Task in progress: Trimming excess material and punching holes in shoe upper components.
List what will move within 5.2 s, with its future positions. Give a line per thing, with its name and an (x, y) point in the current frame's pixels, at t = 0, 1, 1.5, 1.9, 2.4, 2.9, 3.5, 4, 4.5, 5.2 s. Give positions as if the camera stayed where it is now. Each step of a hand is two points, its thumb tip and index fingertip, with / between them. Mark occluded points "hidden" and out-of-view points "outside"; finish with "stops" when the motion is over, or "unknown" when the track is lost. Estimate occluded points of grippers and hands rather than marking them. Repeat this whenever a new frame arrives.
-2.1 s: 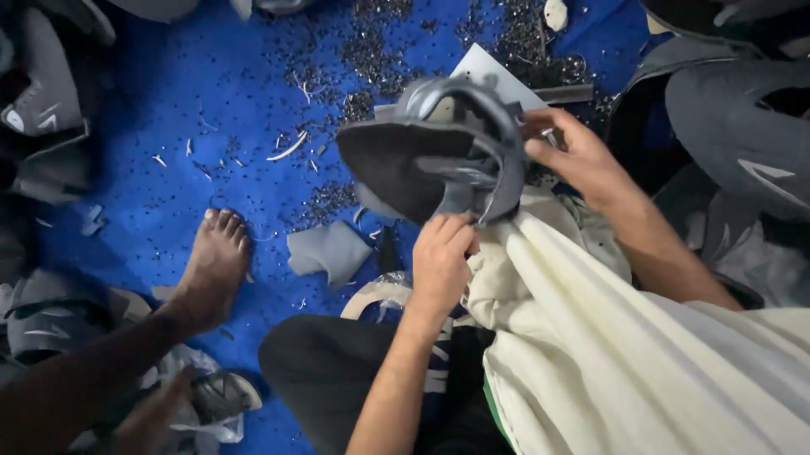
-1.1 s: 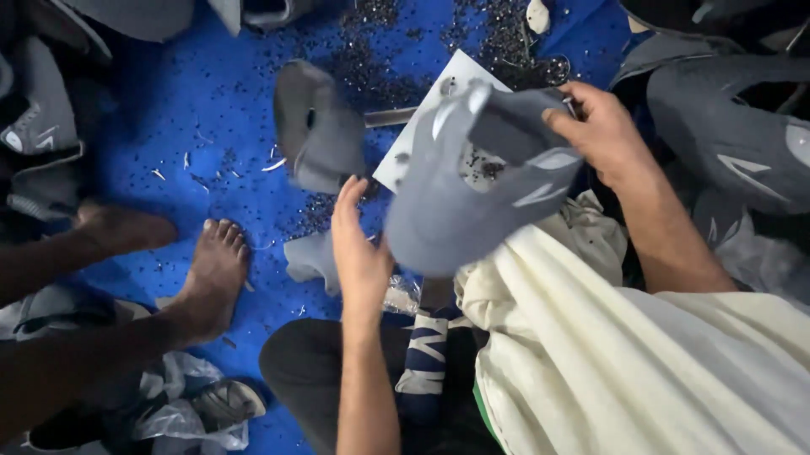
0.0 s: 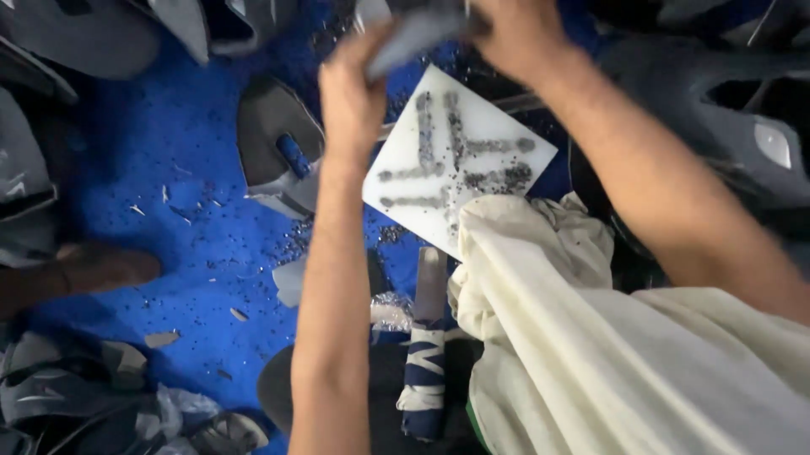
grey shoe upper with white logos: (418, 32) (423, 128) (434, 132) (423, 142) (434, 149) stops
flat metal bar with cloth-wrapped handle: (425, 341) hidden hidden hidden (404, 335) (419, 329) (302, 434) (402, 260) (417, 242) (406, 222)
small metal hole punch: hidden hidden hidden hidden (531, 136) (451, 109) (442, 133) (462, 91) (441, 144) (449, 94)
left hand: (377, 73)/(391, 18) (444, 221)/(436, 184) (454, 222)/(445, 184) (451, 240)/(444, 200) (424, 302)/(408, 270) (443, 353)/(400, 319) (416, 372)/(336, 321) (439, 291)/(414, 280) (446, 258)/(413, 236) (446, 255)/(420, 243)
right hand: (456, 26)/outside (471, 180)/(474, 135) (476, 178)/(482, 135) (479, 186)/(474, 150) (520, 147)/(505, 139) (442, 112)/(437, 112) (441, 136)/(432, 134) (455, 87)/(450, 94) (436, 145)/(424, 137) (441, 92)/(442, 95)

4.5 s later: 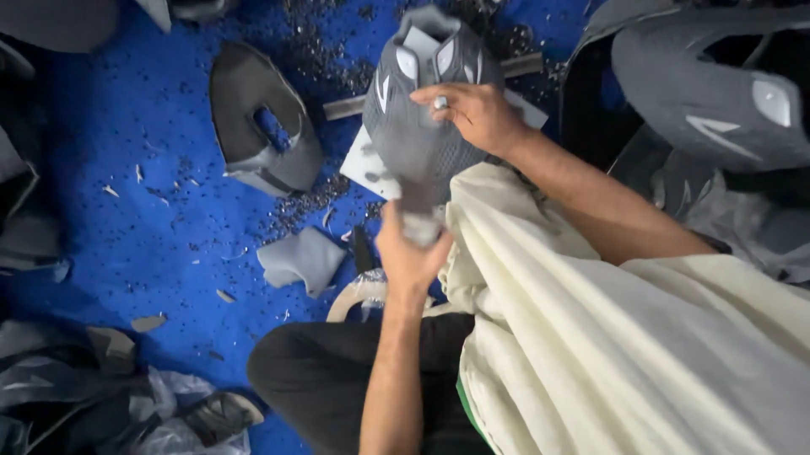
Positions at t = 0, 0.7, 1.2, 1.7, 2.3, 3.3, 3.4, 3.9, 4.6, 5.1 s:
flat metal bar with cloth-wrapped handle: (418, 202) (406, 182) (421, 161) (358, 331) (356, 242) (375, 252) (396, 183) (401, 178) (400, 182) (353, 186)
small metal hole punch: (440, 105) (449, 52) (455, 39) (443, 36) (408, 80) (406, 90) (407, 87) (411, 70) (418, 47) (409, 51)
left hand: (445, 224)/(411, 202) (445, 222)/(417, 210) (448, 207)/(414, 188) (425, 248)/(369, 246) (414, 274)/(383, 270) (417, 229)/(388, 223) (423, 226)/(396, 216) (422, 214)/(395, 205) (426, 217)/(399, 208) (408, 193)/(381, 191)
right hand: (435, 106)/(422, 97) (440, 49)/(441, 52) (440, 44)/(430, 48) (440, 29)/(426, 27) (397, 90)/(394, 94) (406, 98)/(395, 95) (411, 100)/(399, 87) (412, 89)/(399, 77) (416, 43)/(406, 45) (404, 60)/(397, 52)

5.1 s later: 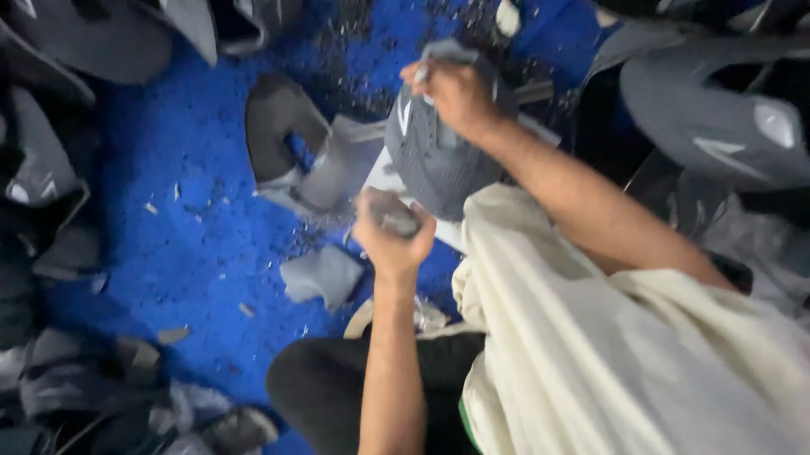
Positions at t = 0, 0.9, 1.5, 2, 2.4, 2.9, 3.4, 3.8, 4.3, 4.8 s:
grey shoe upper with white logos: (443, 133) (195, 27) hidden hidden hidden hidden hidden hidden hidden hidden
grey shoe upper with white logos: (291, 142) (291, 142) (437, 125) (427, 2) (443, 122) (437, 127) stops
flat metal bar with cloth-wrapped handle: (367, 196) (430, 336) (430, 336) (430, 336) (430, 336) (432, 317) (391, 275) (435, 208) (346, 340) (304, 302)
small metal hole punch: (423, 76) (467, 193) hidden hidden hidden (459, 93) (441, 119) (445, 112) (450, 102) (451, 87)
left hand: (420, 205)/(395, 204) (211, 85)/(175, 82) (447, 224)/(455, 190) (370, 60)/(386, 22) (430, 212)/(450, 177) (454, 330)/(423, 290) (443, 338)/(381, 279) (459, 254)/(431, 238) (426, 303)/(377, 293) (430, 268)/(388, 261)
right hand: (418, 84)/(411, 77) (462, 183)/(463, 205) (482, 167)/(483, 144) (484, 12)/outside (504, 178)/(475, 149) (454, 109)/(449, 103) (442, 125)/(439, 129) (461, 143)/(440, 131) (445, 110)/(442, 118) (445, 86)/(439, 88)

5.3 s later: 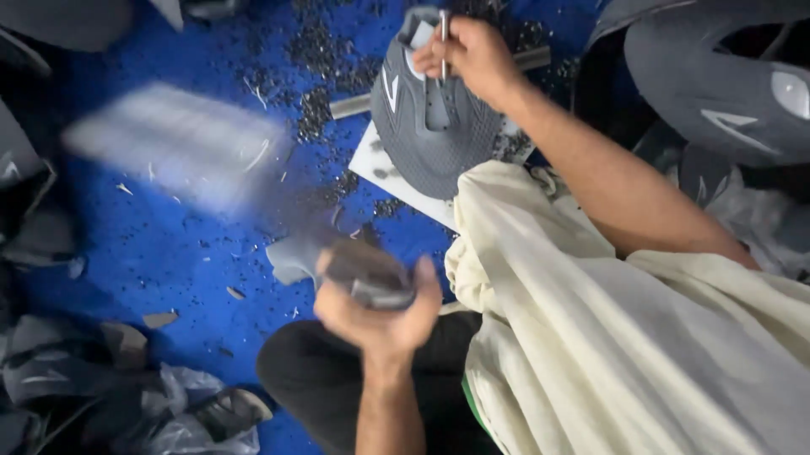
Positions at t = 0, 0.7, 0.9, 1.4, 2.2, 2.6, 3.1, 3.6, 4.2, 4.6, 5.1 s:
flat metal bar with cloth-wrapped handle: (291, 215) (300, 396) (422, 159) (249, 387) (367, 286) (284, 385) (288, 247) (357, 203) (408, 260) (429, 324) (429, 324)
small metal hole punch: (444, 44) (445, 36) (436, 51) (417, 82) (413, 105) (420, 59) (421, 46) (426, 23) (458, 30) (523, 43) (513, 81)
left hand: (430, 249)/(383, 249) (416, 272)/(366, 269) (447, 211)/(415, 198) (399, 335)/(346, 309) (418, 242)/(393, 235) (413, 279)/(364, 279) (419, 258)/(370, 260) (414, 236)/(381, 234) (438, 293)/(415, 286) (398, 123)/(355, 114) outside
right hand: (436, 42)/(432, 46) (436, 32)/(433, 39) (445, 52)/(436, 48) (407, 94)/(402, 94) (406, 108)/(401, 105) (409, 58)/(406, 63) (411, 44)/(410, 51) (417, 9)/(413, 21) (468, 13)/(459, 26) (505, 49)/(500, 33) (495, 84)/(479, 81)

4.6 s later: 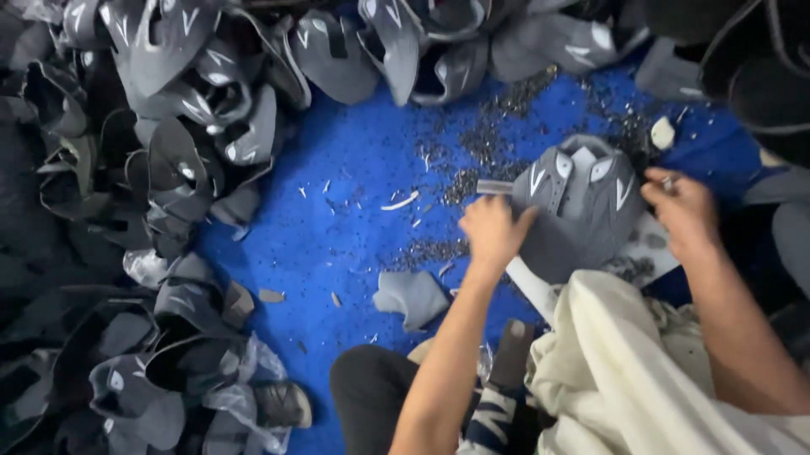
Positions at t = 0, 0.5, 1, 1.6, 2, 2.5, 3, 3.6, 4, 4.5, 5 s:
grey shoe upper with white logos: (449, 71) (449, 71) (520, 142) (599, 173) (603, 199) (608, 209) stops
flat metal bar with cloth-wrapped handle: (497, 392) (497, 392) (497, 392) (497, 392) (497, 392) (497, 392) (513, 390) (558, 276) (450, 292) (538, 265) (560, 265)
small metal hole punch: (668, 186) (653, 213) (648, 243) (642, 225) (639, 213) (634, 199) (588, 205) (592, 199) (595, 195) (616, 173) (615, 168)
left hand: (535, 213)/(501, 194) (488, 95)/(450, 58) (499, 180)/(477, 147) (531, 166)/(526, 155) (528, 245)/(551, 230) (549, 320)/(556, 287) (517, 414)/(493, 364) (557, 323)/(531, 305) (533, 359)/(498, 331) (548, 318)/(524, 304) (560, 309)/(536, 294)
right hand: (649, 186)/(648, 172) (635, 210)/(619, 203) (635, 231)/(619, 225) (609, 189)/(614, 160) (635, 244)/(608, 212) (622, 214)/(617, 203) (580, 209)/(577, 208) (581, 224)/(567, 213) (582, 194)/(578, 199) (602, 178)/(590, 182) (590, 201)/(580, 191)

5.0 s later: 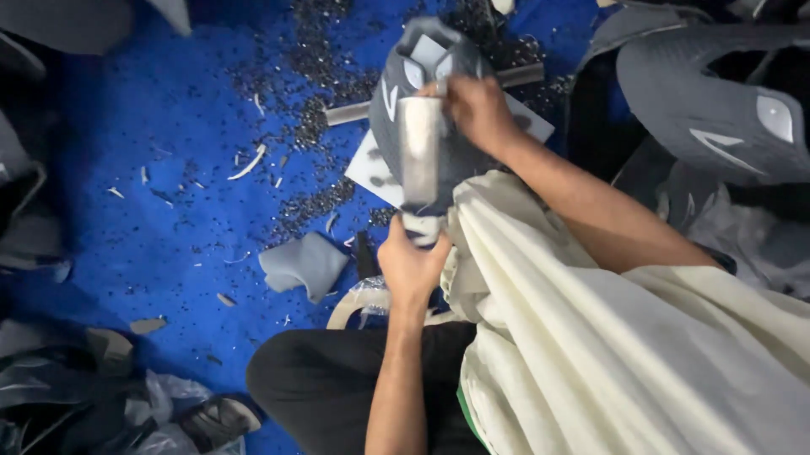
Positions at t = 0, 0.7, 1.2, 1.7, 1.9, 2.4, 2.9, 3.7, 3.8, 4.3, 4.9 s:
grey shoe upper with white logos: (433, 114) (433, 114) (433, 114) (433, 114) (433, 114) (433, 114) (433, 114) (433, 114) (433, 114) (433, 114) outside
flat metal bar with cloth-wrapped handle: (421, 190) (388, 193) (405, 189) (341, 413) (383, 249) (353, 332) (348, 355) (380, 196) (322, 212) (417, 285) (433, 323)
small metal hole punch: (456, 49) (453, 41) (457, 34) (414, 78) (405, 131) (410, 95) (414, 81) (428, 35) (427, 33) (488, 35) (461, 175)
left hand: (444, 229)/(416, 223) (430, 238)/(400, 232) (436, 216)/(410, 206) (404, 411)/(345, 376) (418, 249)/(394, 243) (417, 249)/(389, 247) (416, 252)/(379, 248) (422, 233)/(393, 230) (413, 258)/(374, 255) (427, 312)/(408, 316) (253, 34)/(202, 28)
right hand: (442, 96)/(428, 88) (447, 27)/(437, 42) (448, 29)/(439, 34) (407, 89)/(400, 92) (407, 126)/(395, 123) (410, 98)/(401, 98) (409, 80)/(403, 83) (420, 27)/(413, 34) (419, 18)/(417, 26) (499, 16)/(486, 30) (458, 166)/(454, 187)

